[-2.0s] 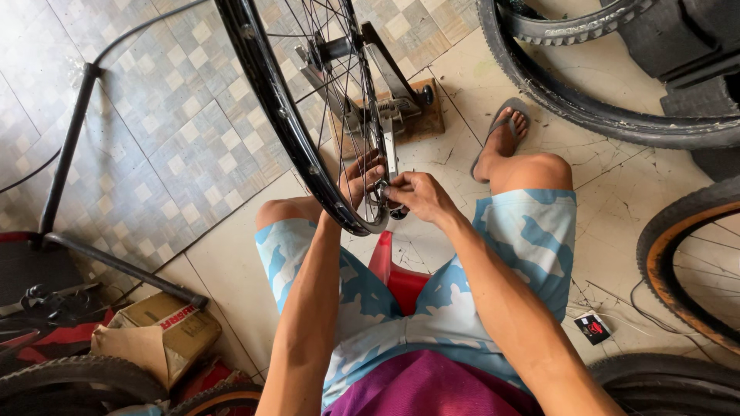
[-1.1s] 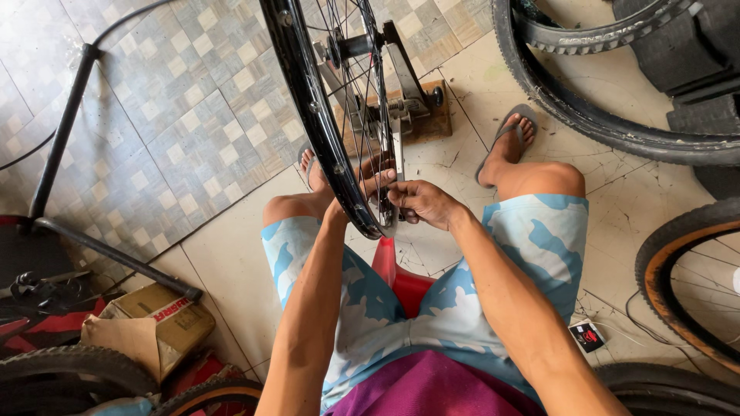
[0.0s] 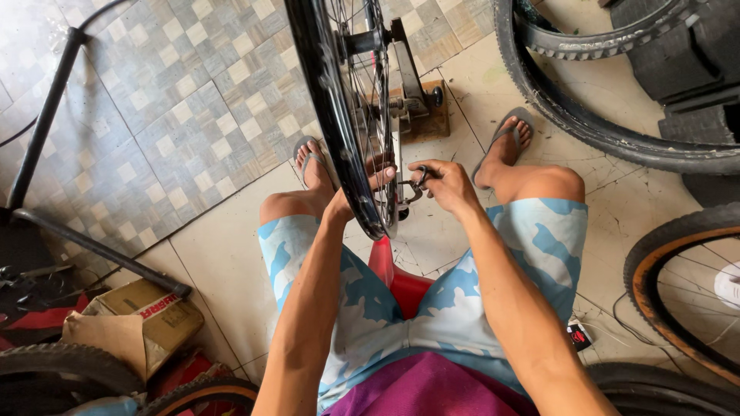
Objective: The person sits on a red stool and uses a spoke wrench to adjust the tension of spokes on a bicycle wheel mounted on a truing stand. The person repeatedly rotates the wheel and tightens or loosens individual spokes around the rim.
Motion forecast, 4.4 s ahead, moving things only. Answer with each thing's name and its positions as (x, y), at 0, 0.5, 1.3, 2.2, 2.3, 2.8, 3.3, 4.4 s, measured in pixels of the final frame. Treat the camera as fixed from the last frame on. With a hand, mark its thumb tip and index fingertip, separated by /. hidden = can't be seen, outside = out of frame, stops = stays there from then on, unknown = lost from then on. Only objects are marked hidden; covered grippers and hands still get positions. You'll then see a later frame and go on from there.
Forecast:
black spoked bicycle wheel without a tire: (362, 43) (364, 41) (364, 43) (382, 35) (382, 34) (379, 33) (374, 37) (351, 57)
small black loop spoke wrench: (423, 174) (398, 184) (395, 186) (450, 174) (451, 173) (457, 174) (450, 181) (441, 183)
left hand: (391, 171)/(391, 159) (393, 167)/(396, 170) (393, 172)/(396, 169) (377, 147)/(389, 146) (380, 145)/(392, 147) (404, 163)/(396, 140) (396, 164)/(401, 149) (329, 130)/(329, 121)
right hand: (417, 179)/(413, 170) (399, 188)/(390, 183) (395, 189)/(394, 187) (456, 162)/(452, 161) (458, 163)/(455, 161) (467, 165)/(461, 160) (458, 173)/(448, 167) (446, 171)/(439, 168)

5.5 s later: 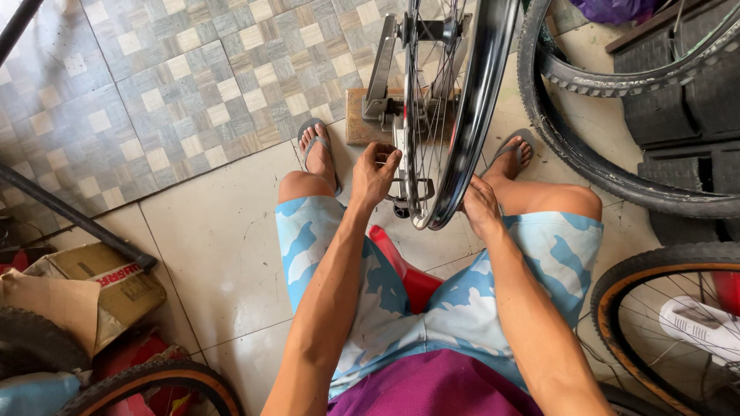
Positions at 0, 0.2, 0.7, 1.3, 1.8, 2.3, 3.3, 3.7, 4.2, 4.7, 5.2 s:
black spoked bicycle wheel without a tire: (430, 30) (431, 31) (429, 29) (431, 30) (428, 31) (432, 31) (431, 31) (426, 33) (429, 34) (424, 34) (415, 41)
left hand: (398, 151)/(392, 151) (399, 152)/(391, 151) (398, 156)/(390, 156) (398, 158)/(390, 160) (400, 156)/(393, 158) (419, 117)/(427, 137) (392, 120)/(399, 133) (392, 137)/(394, 145) (394, 147)/(393, 153) (395, 151)/(392, 157) (383, 157)/(381, 161)
right hand: (458, 177)/(449, 182) (457, 176)/(447, 181) (459, 175)/(447, 176) (462, 173)/(454, 176) (453, 176)/(449, 184) (453, 180)/(451, 185) (452, 179)/(450, 186) (451, 182)/(447, 182) (445, 184)/(443, 189) (441, 185)/(441, 189) (419, 234)/(419, 230)

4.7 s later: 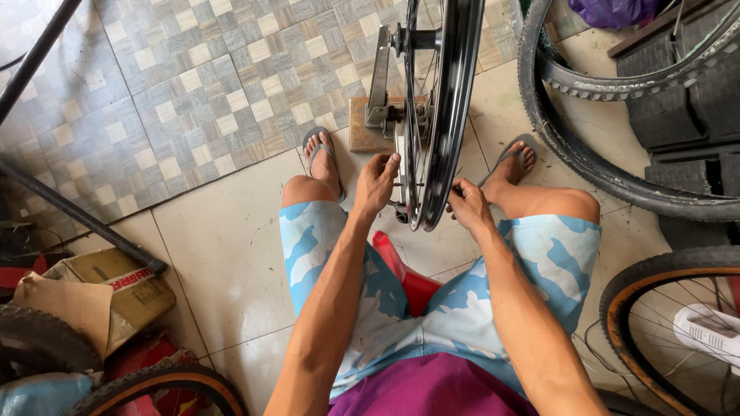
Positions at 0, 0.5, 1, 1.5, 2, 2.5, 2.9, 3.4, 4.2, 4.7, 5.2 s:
black spoked bicycle wheel without a tire: (423, 39) (415, 46) (401, 70) (401, 74) (403, 71) (409, 51) (427, 45) (420, 43) (414, 39) (427, 42) (426, 42)
small black loop spoke wrench: (457, 191) hidden hidden hidden hidden (458, 174) (474, 186) (449, 186) stops
left hand: (396, 154)/(394, 160) (385, 160)/(384, 164) (380, 171)/(379, 180) (369, 185)/(373, 191) (375, 179)/(378, 191) (387, 176)/(386, 177) (406, 142)/(412, 155) (382, 144)/(382, 140) (387, 164)/(383, 161) (406, 130)/(395, 116) (402, 155)/(397, 150)
right hand: (443, 187)/(444, 192) (423, 236)/(424, 232) (427, 253)/(409, 228) (424, 256)/(406, 218) (426, 254)/(410, 229) (450, 177)/(453, 160) (466, 184)/(466, 173) (450, 192)/(457, 175) (450, 180)/(451, 180) stops

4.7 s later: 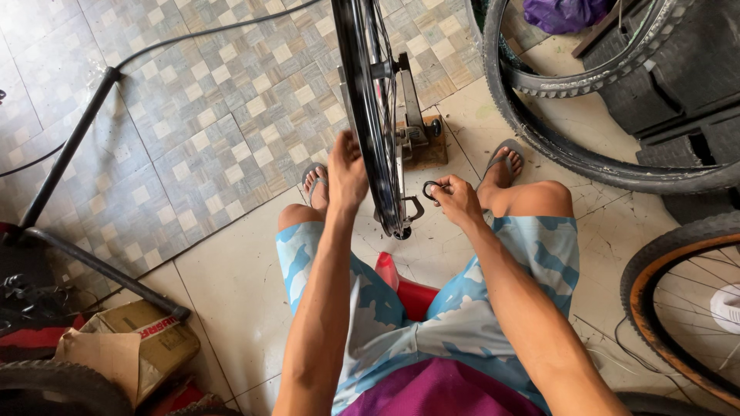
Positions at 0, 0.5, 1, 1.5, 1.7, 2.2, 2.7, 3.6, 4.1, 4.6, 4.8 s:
small black loop spoke wrench: (431, 190) (431, 192) (430, 193) (423, 194) (422, 193) (418, 191) (413, 193) (410, 199) (404, 207) (410, 203) (412, 203)
left hand: (373, 146)/(365, 136) (377, 168)/(373, 165) (374, 173)/(384, 175) (369, 169)/(382, 175) (370, 170)/(385, 174) (375, 175)/(377, 177) (405, 184)/(403, 182) (407, 186)/(407, 191) (407, 185)/(400, 203) (405, 187)/(405, 198) (403, 185)/(399, 180)
right hand: (432, 189)/(435, 187) (432, 189)/(435, 189) (431, 192)/(435, 190) (425, 193)/(429, 190) (423, 192)/(428, 191) (418, 192)/(424, 193) (414, 196)/(421, 196) (405, 202)/(406, 204) (404, 210)/(402, 210) (399, 211)/(406, 207) (399, 208)/(398, 202)

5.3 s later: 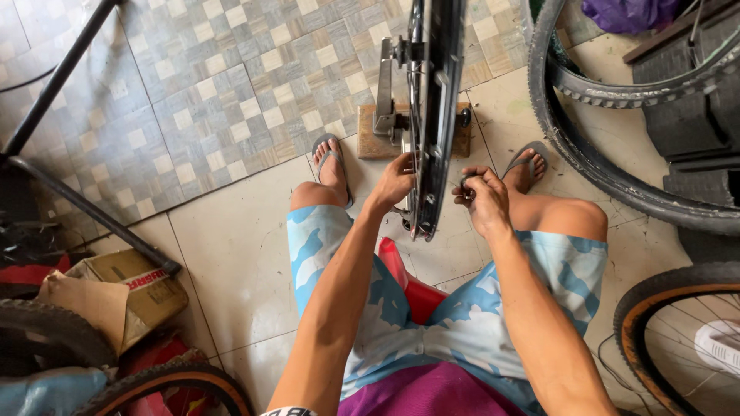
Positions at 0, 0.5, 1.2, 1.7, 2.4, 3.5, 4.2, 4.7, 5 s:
small black loop spoke wrench: (467, 185) (469, 185) (471, 184) (461, 194) (445, 185) (436, 189) (426, 202) stops
left hand: (428, 173)/(424, 155) (430, 161)/(417, 144) (405, 166)/(410, 164) (408, 156)/(410, 158) (373, 133)/(388, 141) (388, 176)/(390, 172) (413, 182)/(410, 181) (414, 181)/(411, 177) (417, 188)/(406, 194)
right hand: (468, 181)/(465, 172) (458, 199)/(460, 190) (464, 181)/(455, 176) (457, 197)/(457, 180) (445, 187)/(446, 189) (433, 196)/(438, 195) (425, 205)/(426, 205) (416, 205)/(420, 204) (416, 204)/(419, 193)

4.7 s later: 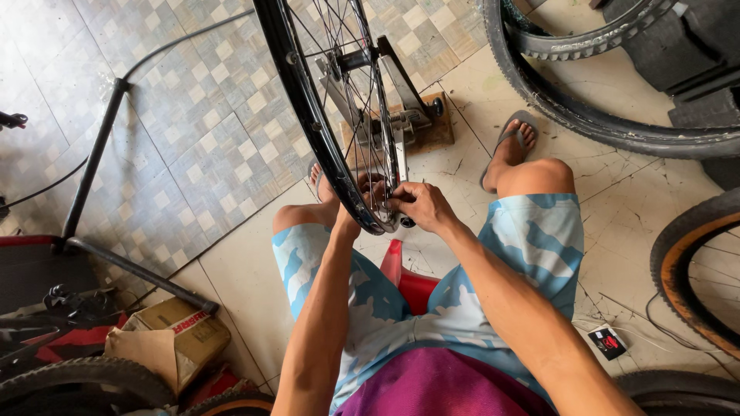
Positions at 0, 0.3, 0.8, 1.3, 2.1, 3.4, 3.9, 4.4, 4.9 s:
left hand: (381, 183)/(381, 179) (387, 189)/(382, 197) (384, 182)/(371, 193) (387, 189)/(372, 194) (375, 181)/(375, 177) (387, 189)/(371, 201) (383, 187)/(368, 198) (376, 178)/(364, 191) (374, 178)/(377, 173)
right hand: (389, 204)/(394, 203) (388, 203)/(390, 193) (386, 207)/(390, 175) (384, 209)/(393, 173) (385, 202)/(384, 201) (381, 207)/(387, 179) (386, 200)/(384, 175) (381, 209)/(383, 176) (384, 201)/(379, 203)

